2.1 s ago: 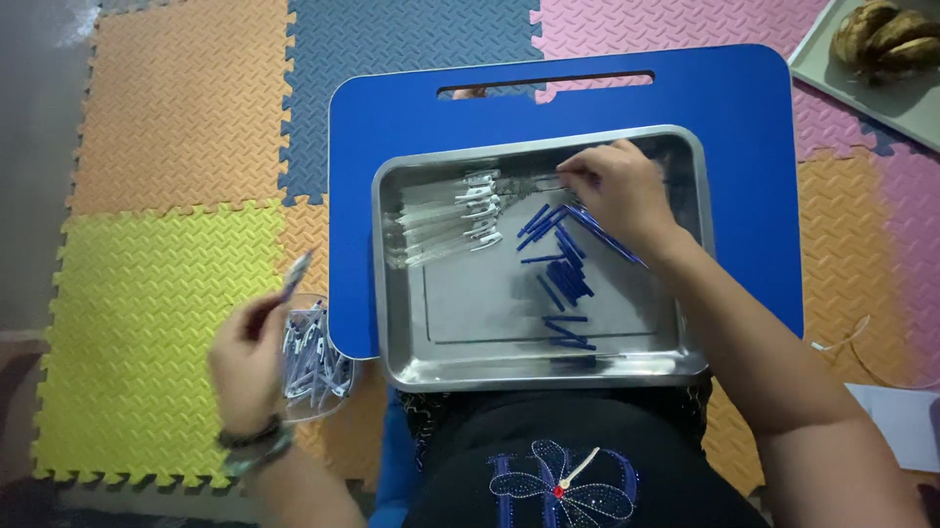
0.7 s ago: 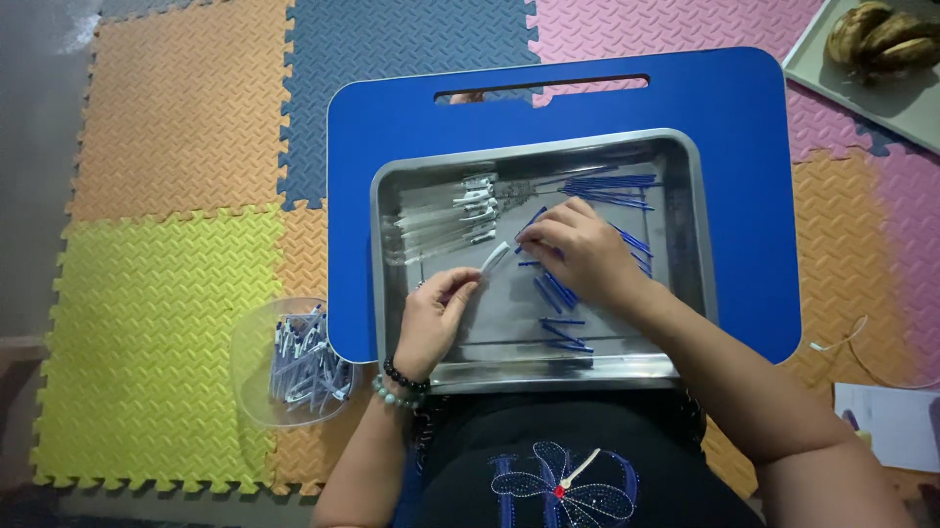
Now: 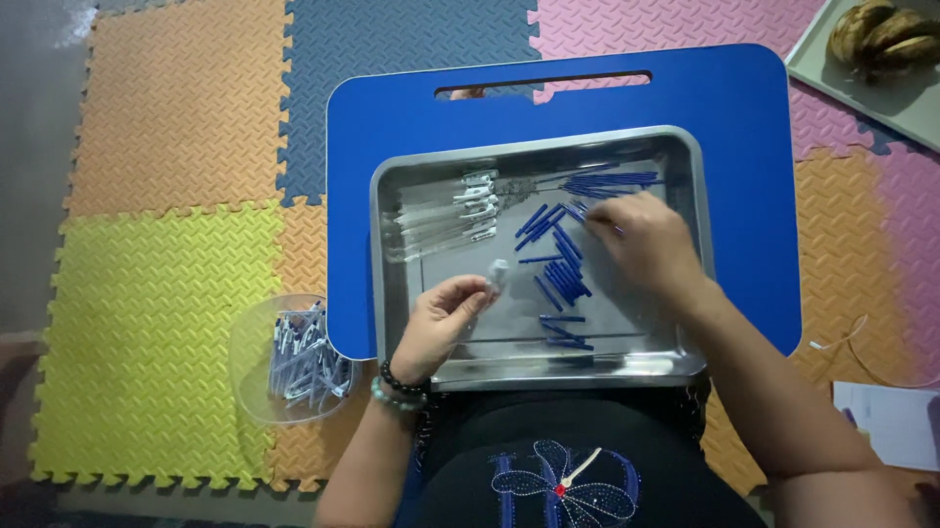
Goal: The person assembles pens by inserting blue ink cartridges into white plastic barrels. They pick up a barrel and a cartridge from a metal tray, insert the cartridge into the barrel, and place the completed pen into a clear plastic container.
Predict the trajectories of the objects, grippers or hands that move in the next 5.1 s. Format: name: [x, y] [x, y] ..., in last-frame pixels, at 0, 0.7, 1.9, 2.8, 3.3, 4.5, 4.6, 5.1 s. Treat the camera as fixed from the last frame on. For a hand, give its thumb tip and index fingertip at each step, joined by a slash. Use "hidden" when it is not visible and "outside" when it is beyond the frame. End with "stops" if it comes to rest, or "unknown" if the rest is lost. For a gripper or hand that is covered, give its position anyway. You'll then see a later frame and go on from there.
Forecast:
clear pen barrel with white clip: [492, 285] [495, 278] [473, 276] [489, 280] [494, 281] [504, 290] stops
thin blue ink cartridge: [585, 213] [566, 238] hidden hidden hidden hidden hidden hidden
left hand: [487, 292]/[493, 281] [485, 294]/[490, 287] [467, 291]/[474, 280] [479, 298]/[485, 290] [483, 296]/[489, 286] [494, 306]/[496, 293] stops
right hand: [592, 224]/[590, 220] [597, 241]/[592, 230] [538, 259]/[540, 251] [536, 243]/[539, 224] [547, 230]/[537, 232] [531, 240]/[541, 272] [530, 237]/[542, 273] [525, 235]/[543, 275]

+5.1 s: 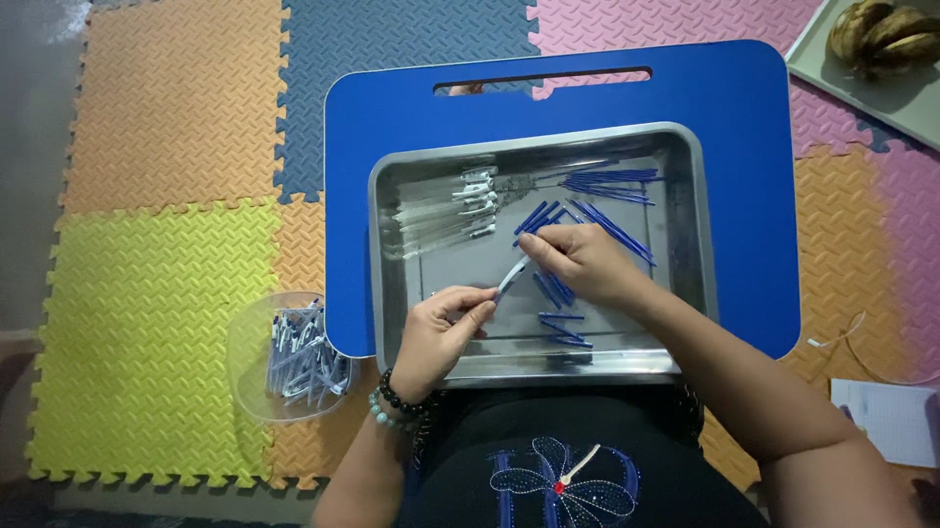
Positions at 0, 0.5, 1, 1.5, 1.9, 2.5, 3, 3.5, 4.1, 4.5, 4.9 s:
clear pen barrel with white clip: [502, 287] [308, 272] hidden hidden hidden hidden hidden hidden hidden hidden hidden
clear pen barrel with white clip: hidden [448, 241] [448, 241] [455, 249] [463, 257] [475, 265] [494, 279] [481, 272] [478, 269] [482, 271] [495, 281]
thin blue ink cartridge: hidden hidden hidden hidden hidden hidden hidden hidden [535, 234] [538, 238] [532, 252]
left hand: [493, 305]/[497, 293] [306, 294]/[308, 284] [378, 261]/[376, 253] [443, 270]/[441, 259] [458, 282]/[456, 267] [467, 286]/[470, 266] [486, 300]/[490, 281] [479, 297]/[475, 279] [473, 292]/[469, 274] [472, 293]/[471, 277] [483, 301]/[486, 285]
right hand: [526, 234]/[544, 274] [552, 187]/[553, 176] [523, 193]/[532, 190] [521, 195]/[529, 191] [515, 206]/[527, 208] [511, 232]/[515, 231] [527, 254]/[523, 261] [609, 167]/[610, 173] [559, 223]/[554, 224] [563, 231]/[556, 224] [554, 237]/[542, 236]

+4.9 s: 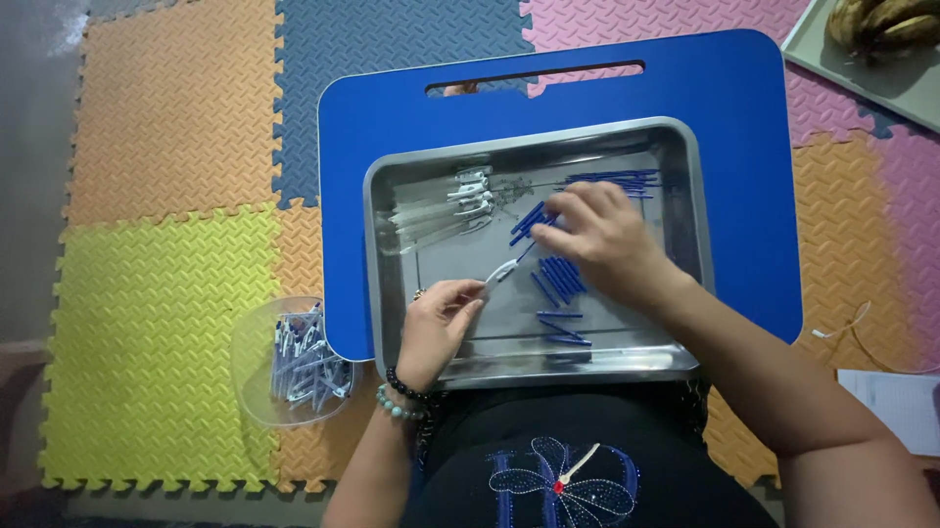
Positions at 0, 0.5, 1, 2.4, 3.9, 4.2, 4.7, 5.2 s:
clear pen barrel with white clip: [492, 280] [476, 270] [493, 279] [506, 287] [455, 283] [280, 316] hidden hidden
clear pen barrel with white clip: hidden hidden hidden hidden hidden [443, 236] [443, 236] [468, 251]
short blue pen plunger: hidden [538, 282] [534, 263] [546, 272] hidden hidden hidden hidden
left hand: [480, 301]/[483, 285] [479, 296]/[474, 276] [483, 300]/[484, 285] [488, 307]/[496, 296] [438, 305]/[440, 291] [271, 339]/[273, 331] [402, 268]/[408, 261] [441, 274]/[457, 256]
right hand: [549, 235]/[536, 234] [549, 297]/[557, 282] [549, 266]/[546, 260] [550, 270]/[554, 271] [546, 254]/[540, 252] [526, 216]/[527, 208] [511, 209]/[516, 208] [538, 222]/[537, 215]

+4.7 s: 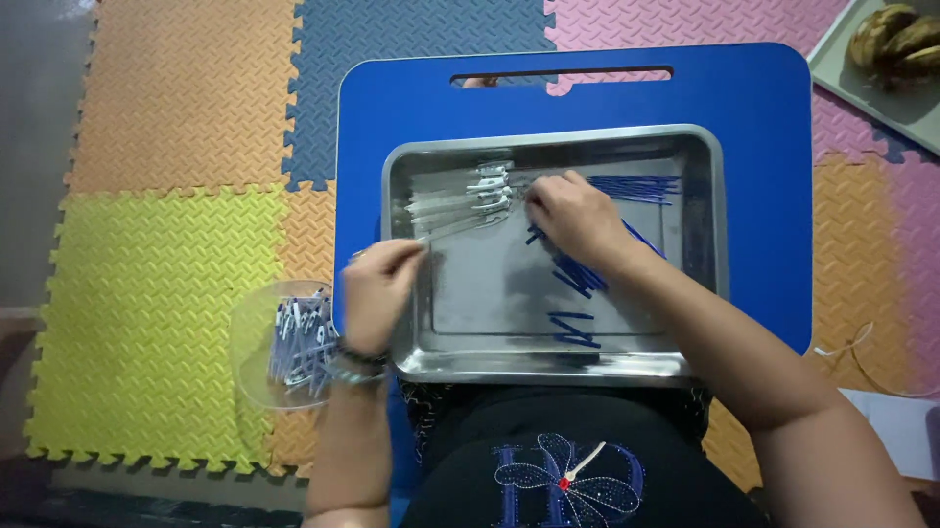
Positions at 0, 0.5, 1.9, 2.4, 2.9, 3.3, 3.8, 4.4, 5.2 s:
clear pen barrel with white clip: [463, 227] [485, 244] [510, 275] [512, 274] [514, 277] [523, 285] [499, 271] [517, 281] [529, 283]
thin blue ink cartridge: hidden hidden [612, 231] [580, 249] [578, 249] hidden hidden hidden hidden
short blue pen plunger: hidden hidden hidden hidden hidden hidden [562, 284] [553, 258] [558, 260]
left hand: [418, 256]/[426, 249] [454, 266]/[472, 249] [493, 292]/[502, 284] [495, 295]/[504, 287] [496, 296]/[505, 288] [504, 305]/[514, 297] [489, 291]/[500, 279] [497, 301]/[507, 291] [503, 306]/[512, 294]
right hand: [530, 205]/[536, 204] [560, 220]/[559, 212] [636, 248]/[639, 241] [612, 250]/[607, 242] [609, 242]/[601, 235] [585, 240]/[569, 244] [568, 289]/[576, 281] [570, 261]/[564, 250] [572, 256]/[563, 257]

